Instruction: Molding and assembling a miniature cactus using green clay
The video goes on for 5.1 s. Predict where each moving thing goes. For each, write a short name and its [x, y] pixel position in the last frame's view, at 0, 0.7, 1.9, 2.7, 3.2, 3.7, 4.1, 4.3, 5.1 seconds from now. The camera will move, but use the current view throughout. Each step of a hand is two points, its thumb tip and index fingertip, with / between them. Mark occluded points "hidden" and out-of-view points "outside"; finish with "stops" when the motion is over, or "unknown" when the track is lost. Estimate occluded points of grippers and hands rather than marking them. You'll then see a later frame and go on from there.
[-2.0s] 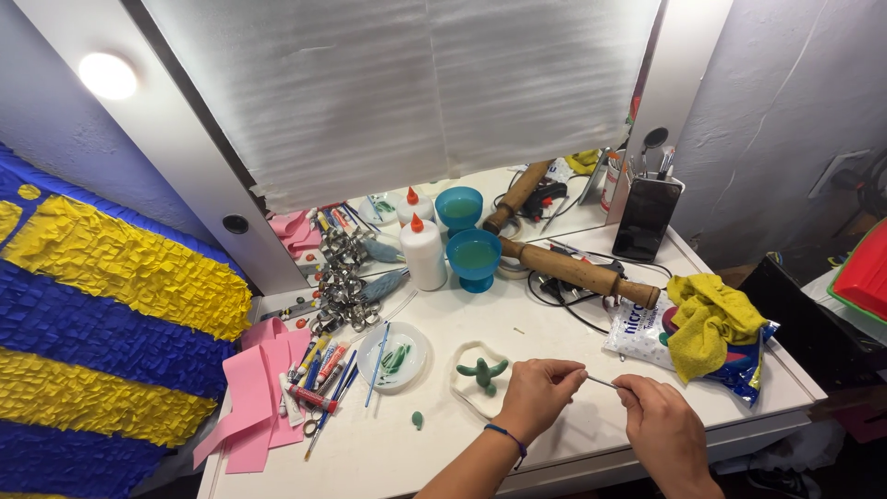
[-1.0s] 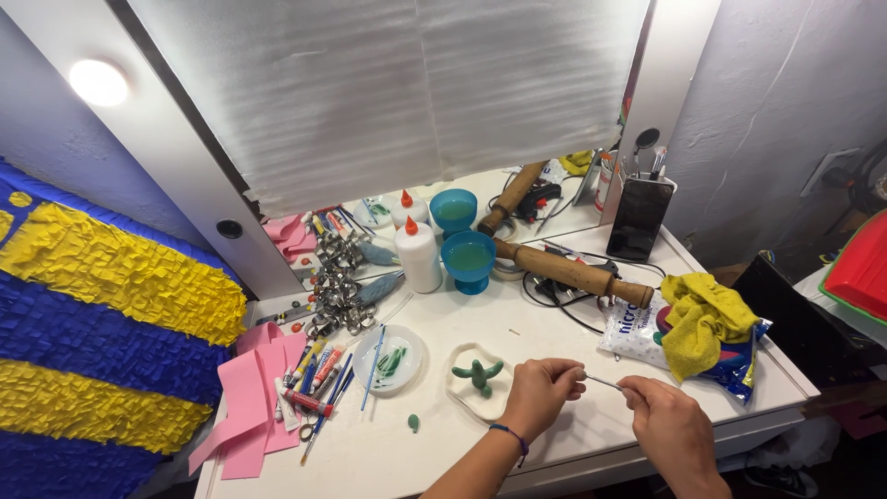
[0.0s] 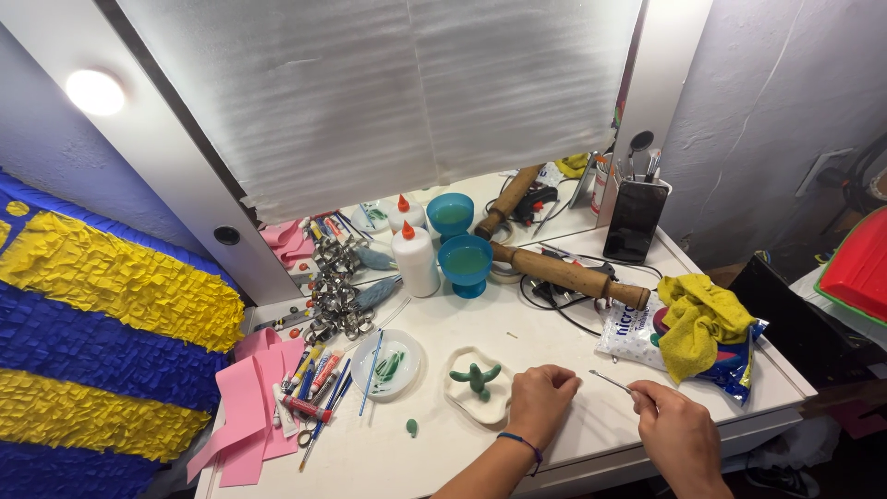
thin metal sculpting tool: [628, 390] [618, 393] [621, 391] [622, 387] [625, 385] [625, 390] [641, 383] [636, 385] [597, 391]
left hand: [572, 378]/[574, 378] [578, 378]/[583, 384] [590, 374]/[589, 371] [582, 376]/[590, 374] [578, 374]/[591, 374] [582, 383]/[586, 383] [588, 379]/[578, 388] [580, 390]/[584, 389] [577, 438]/[585, 418]
right hand: [637, 397]/[632, 392] [627, 399]/[621, 392] [631, 401]/[627, 388] [634, 394]/[625, 383] [637, 388]/[629, 380] [637, 393]/[628, 385] [653, 390]/[649, 378] [650, 392]/[644, 379] [608, 399]/[606, 389]

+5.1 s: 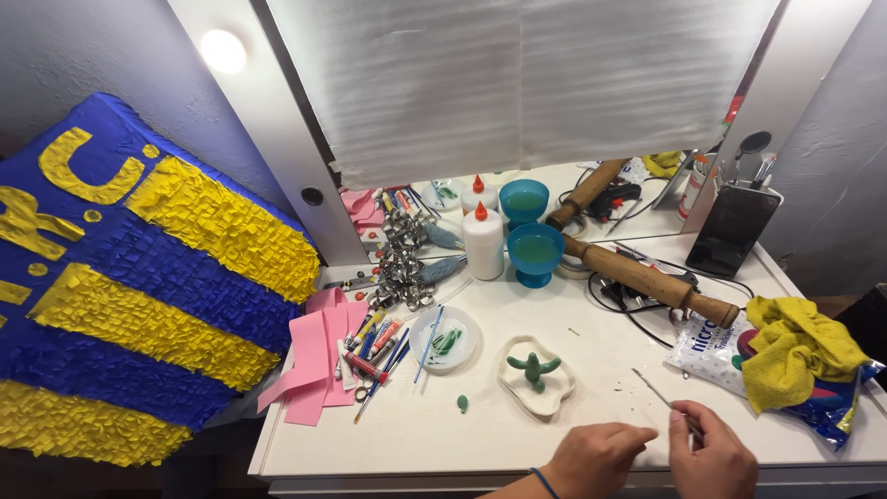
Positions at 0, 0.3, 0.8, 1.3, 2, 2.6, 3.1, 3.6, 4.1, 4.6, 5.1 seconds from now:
thin metal sculpting tool: [667, 403] [602, 417] [575, 410] [569, 407] [558, 406] [557, 406] [554, 406] [555, 406] [563, 407] stops
left hand: [640, 448]/[653, 429] [568, 418]/[558, 403] [522, 357]/[477, 328] [532, 366]/[485, 331] [537, 367]/[495, 332] stops
right hand: [679, 414]/[677, 403] [612, 428]/[607, 407] [583, 420]/[576, 399] [582, 418]/[572, 404] [568, 419]/[558, 405] [568, 417]/[557, 404] [563, 417]/[553, 405] [566, 418]/[555, 404] [568, 416]/[567, 406] [561, 418]/[560, 404] [563, 422]/[559, 407]

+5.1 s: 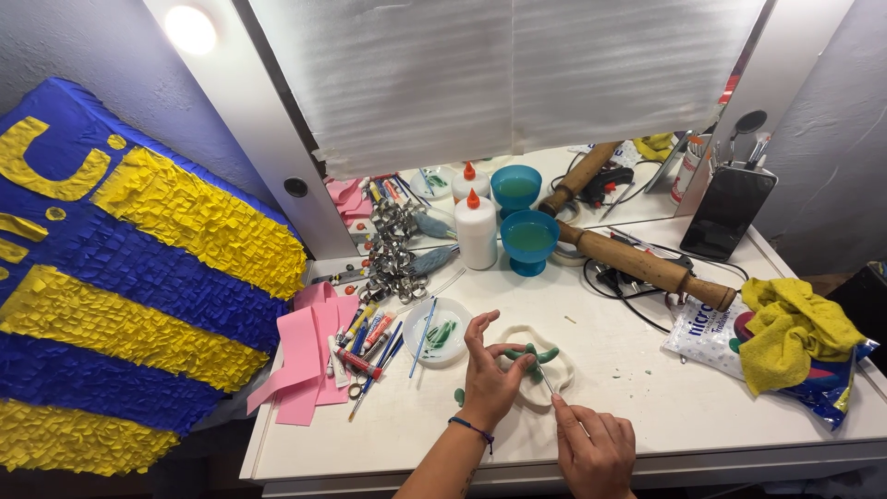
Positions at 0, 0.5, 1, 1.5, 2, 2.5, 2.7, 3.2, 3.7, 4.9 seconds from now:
thin metal sculpting tool: [560, 401] [592, 396] [664, 382] [656, 388] stops
left hand: [531, 357]/[492, 319] [533, 357]/[493, 319] [531, 357]/[495, 320] [529, 357]/[495, 320] [526, 357]/[494, 321] [525, 358]/[493, 321] [525, 358]/[492, 321] [525, 357]/[493, 320] [523, 357]/[496, 322] [513, 343]/[490, 319]
right hand: [561, 411]/[556, 396] [596, 410]/[592, 392] [668, 395]/[666, 373] [543, 400]/[544, 367] [535, 397]/[535, 363] [535, 399]/[534, 365] [541, 398]/[537, 364] [544, 397]/[541, 367] [571, 329]/[570, 301] [546, 258]/[545, 232]

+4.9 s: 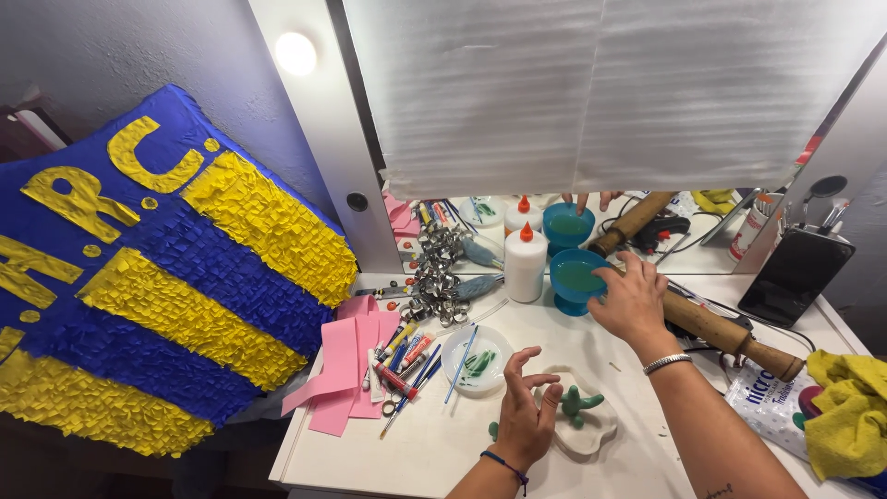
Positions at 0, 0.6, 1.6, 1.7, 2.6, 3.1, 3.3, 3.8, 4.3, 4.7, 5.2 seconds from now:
left hand: [558, 384]/[535, 356] [573, 400]/[546, 363] stops
right hand: [595, 300]/[595, 274] [610, 438]/[603, 406] [583, 448]/[572, 413] [585, 451]/[572, 417] [580, 454]/[573, 417] [588, 443]/[585, 416] [609, 420]/[606, 404] [594, 407]/[588, 405] [595, 402]/[591, 404] [596, 420]/[599, 395] [590, 430]/[601, 386]

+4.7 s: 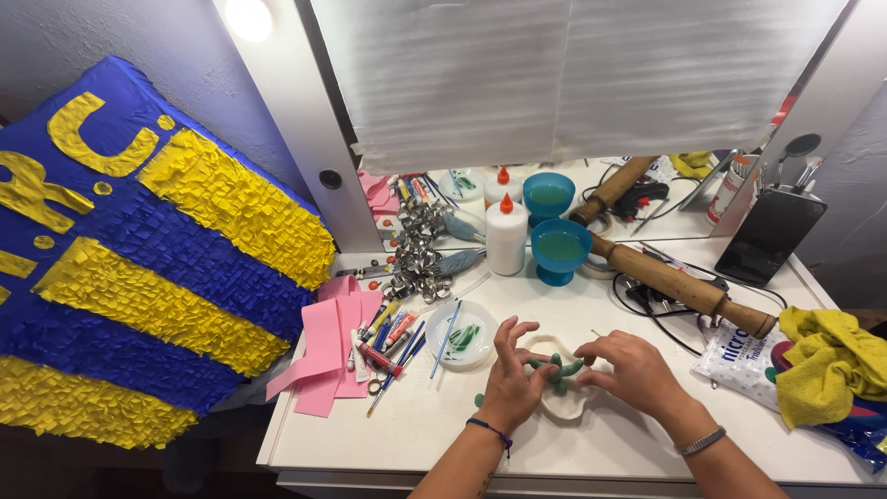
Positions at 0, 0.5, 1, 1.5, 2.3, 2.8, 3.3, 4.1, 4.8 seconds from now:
right hand: [576, 381]/[579, 358] [571, 391]/[580, 349] [560, 404]/[574, 377] [552, 401]/[566, 374] [565, 423]/[577, 385] [566, 396]/[556, 374] [600, 398]/[576, 368] [549, 420]/[560, 380] [545, 406]/[560, 363]

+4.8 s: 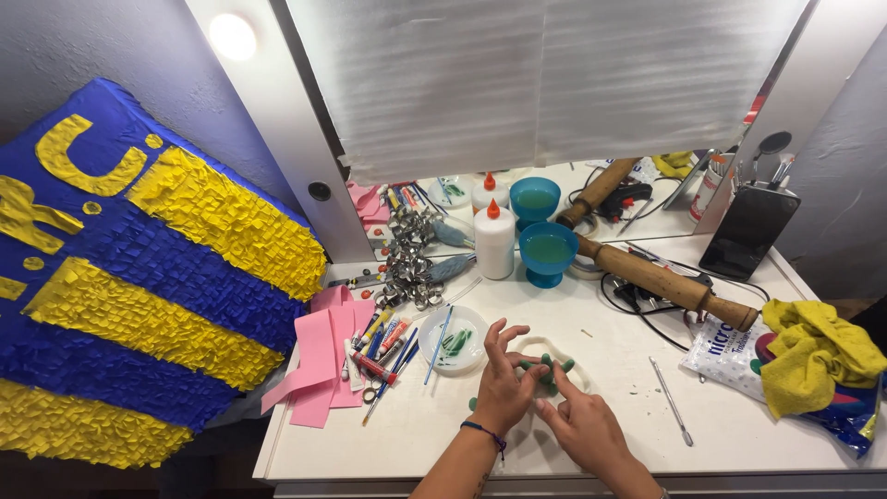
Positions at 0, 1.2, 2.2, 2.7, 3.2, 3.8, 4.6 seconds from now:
right hand: [539, 405]/[552, 363] [575, 386]/[564, 360] [563, 385]/[564, 356] [556, 385]/[559, 359] [551, 370]/[567, 382] [554, 385]/[562, 374] [553, 383]/[564, 364]

